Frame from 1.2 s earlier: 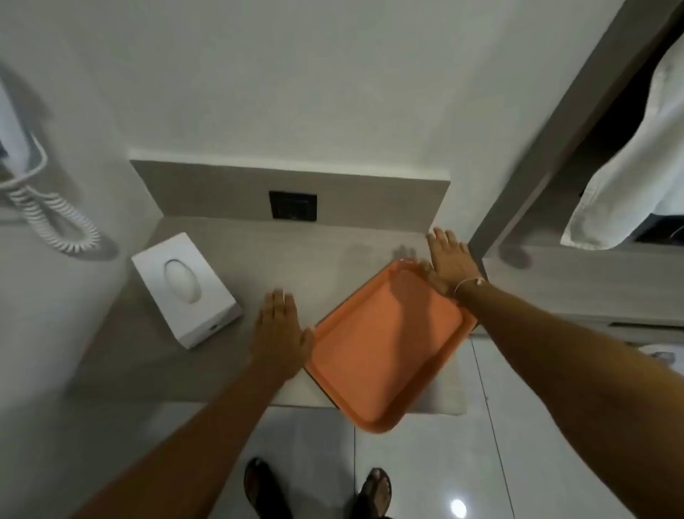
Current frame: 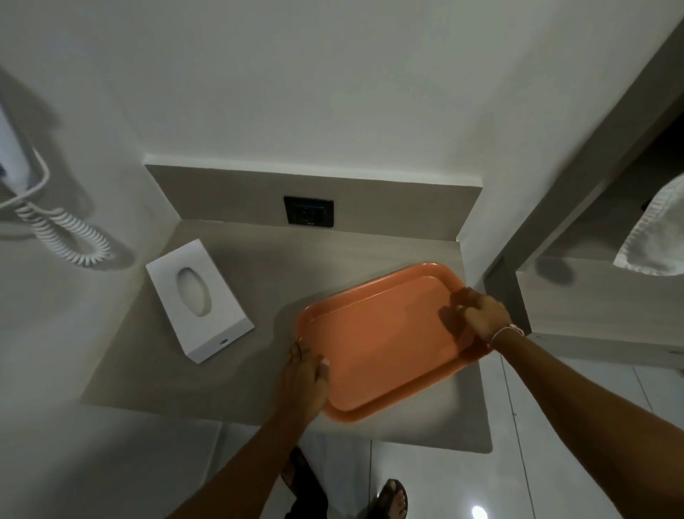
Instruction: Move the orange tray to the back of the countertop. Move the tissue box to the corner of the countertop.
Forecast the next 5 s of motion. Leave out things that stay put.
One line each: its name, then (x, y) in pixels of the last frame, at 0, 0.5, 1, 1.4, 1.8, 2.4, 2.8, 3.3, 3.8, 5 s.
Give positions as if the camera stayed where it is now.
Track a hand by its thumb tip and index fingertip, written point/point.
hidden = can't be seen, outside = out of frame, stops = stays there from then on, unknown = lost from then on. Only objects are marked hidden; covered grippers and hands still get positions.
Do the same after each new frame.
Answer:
orange plastic tray: (391, 340) (340, 280) (337, 275) (339, 273) stops
white tissue box: (198, 297) (198, 297) (198, 297) (198, 297) (198, 297) (198, 297) (199, 297) (193, 291) (180, 256) (169, 250)
left hand: (323, 361)/(313, 346) (276, 253)/(279, 263) (281, 254)/(276, 254) (311, 334)/(295, 300) (309, 330)/(294, 294) (209, 312)/(183, 291) (193, 316)/(163, 300) (184, 310)/(161, 293) (155, 263)/(151, 250) (177, 355)/(164, 338)
right hand: (459, 307)/(455, 301) (414, 282)/(409, 279) (406, 280)/(405, 276) (358, 335)/(372, 305) (357, 332)/(372, 301) (256, 291)/(262, 257) (215, 300)/(215, 270) (211, 292)/(210, 264) (188, 277)/(202, 246) (210, 320)/(182, 291)

